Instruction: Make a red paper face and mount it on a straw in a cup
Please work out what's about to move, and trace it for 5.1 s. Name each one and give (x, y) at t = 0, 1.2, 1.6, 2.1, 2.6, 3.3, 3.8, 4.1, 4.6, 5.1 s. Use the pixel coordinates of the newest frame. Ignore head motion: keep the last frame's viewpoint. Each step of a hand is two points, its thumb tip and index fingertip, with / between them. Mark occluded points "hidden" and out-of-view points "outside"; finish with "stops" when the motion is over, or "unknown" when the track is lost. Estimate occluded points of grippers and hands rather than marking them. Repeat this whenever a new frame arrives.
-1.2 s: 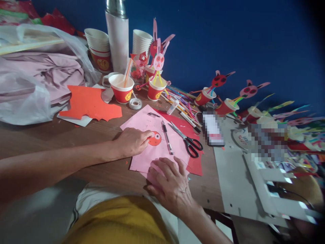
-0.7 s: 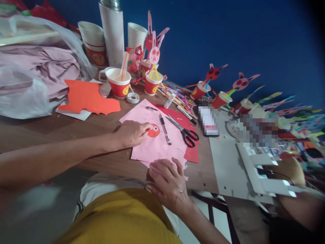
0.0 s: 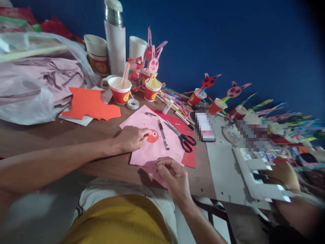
small clear glue bottle with white tip: (168, 106) (168, 106) (168, 105) (172, 105) (158, 120) stops
tiny pink paper mouth cutout: hidden (157, 113) (150, 108) (150, 110) (150, 107) (153, 108) (153, 111) (153, 111) (153, 110) (154, 108)
left hand: (146, 137)/(149, 135) (162, 110)/(157, 119) (153, 107)/(151, 114) (152, 108)/(151, 113) (153, 103)/(152, 110) (153, 107)/(157, 110) (151, 113)/(158, 112) (152, 113)/(160, 111) (152, 113)/(160, 111) (154, 112)/(160, 109)
right hand: (158, 165)/(156, 168) (157, 117)/(157, 116) (172, 107)/(173, 104) (172, 103)/(169, 104) (157, 110)/(155, 122) (158, 110)/(157, 122) (158, 111)/(157, 123) (157, 112)/(155, 123) (158, 111)/(158, 124) (158, 112)/(158, 123)

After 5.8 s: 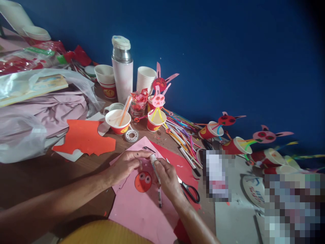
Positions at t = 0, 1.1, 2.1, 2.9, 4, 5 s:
small clear glue bottle with white tip: (155, 168) (154, 170) (155, 168) (154, 168) (157, 167) (175, 145)
left hand: (144, 164)/(155, 157) (144, 164)/(157, 159) (142, 164)/(155, 158) (145, 162)/(154, 159) (147, 159)/(148, 161) (146, 160)/(147, 161)
right hand: (155, 159)/(154, 172) (153, 161)/(153, 175) (154, 161)/(153, 172) (153, 162)/(151, 171) (157, 159)/(151, 168) (175, 148)/(174, 145)

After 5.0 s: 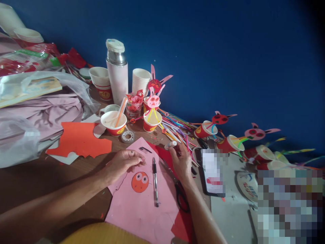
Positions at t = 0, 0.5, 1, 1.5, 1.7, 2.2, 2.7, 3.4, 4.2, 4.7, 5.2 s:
tiny pink paper mouth cutout: (143, 160) (143, 160) (146, 159) (143, 161) (143, 161) (146, 160) (144, 160) (148, 160) (145, 165) (144, 167) (146, 168)
left hand: (142, 160)/(144, 161) (143, 159)/(144, 161) (145, 158)/(144, 160) (145, 160)/(145, 162) (144, 161)/(145, 163) (144, 160)/(147, 161) (143, 161)/(147, 160) (145, 163)/(148, 160) (144, 167)/(143, 167) (144, 167)/(143, 168) (143, 170)/(143, 171)
right hand: (171, 148)/(171, 145) (170, 147)/(172, 141) (153, 163)/(150, 163) (146, 165)/(144, 163) (146, 165)/(144, 164) (148, 163)/(148, 167) (147, 164)/(146, 162) (150, 160)/(150, 165) (149, 167)/(149, 170) (145, 170)/(147, 174) (149, 166)/(146, 166)

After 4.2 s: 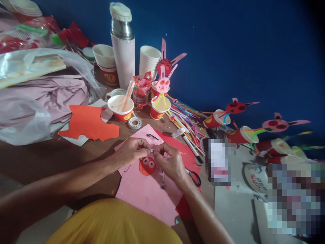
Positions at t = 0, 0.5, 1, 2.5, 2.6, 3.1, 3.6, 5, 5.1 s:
tiny pink paper mouth cutout: (152, 150) (151, 152) (153, 154) (152, 170) (147, 173) stops
left hand: (151, 152)/(150, 153) (151, 153)/(150, 153) (150, 155)/(150, 156) (134, 179)/(137, 185) (133, 179)/(136, 185) (135, 179)/(141, 180) (137, 179)/(141, 180) (136, 181)/(143, 179) (136, 182)/(144, 178)
right hand: (156, 153)/(156, 156) (152, 155)/(154, 159) (156, 152)/(153, 152) (155, 170)/(155, 175) (152, 173)/(151, 179) (150, 174)/(148, 178) (151, 173)/(150, 176) stops

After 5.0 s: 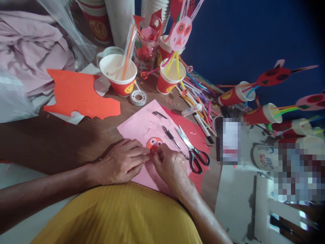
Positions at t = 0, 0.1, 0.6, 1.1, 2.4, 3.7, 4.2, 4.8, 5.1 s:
right hand: (157, 153)/(157, 155) (157, 153)/(157, 154) (157, 154)/(157, 155) (170, 152)/(166, 153) (158, 164)/(156, 153) (158, 162)/(155, 154) (158, 161)/(156, 155) (156, 163)/(155, 151) (157, 162)/(154, 152)

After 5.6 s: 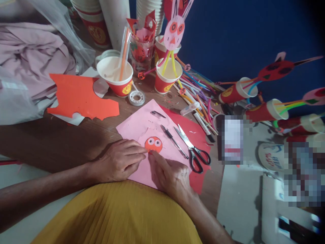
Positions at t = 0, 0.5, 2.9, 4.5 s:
left hand: (139, 158)/(148, 158) (139, 158)/(148, 158) (144, 117)/(130, 124) (142, 123)/(138, 128)
right hand: (156, 161)/(153, 157) (155, 161)/(151, 151) (139, 188)/(145, 190) (148, 169)/(148, 167)

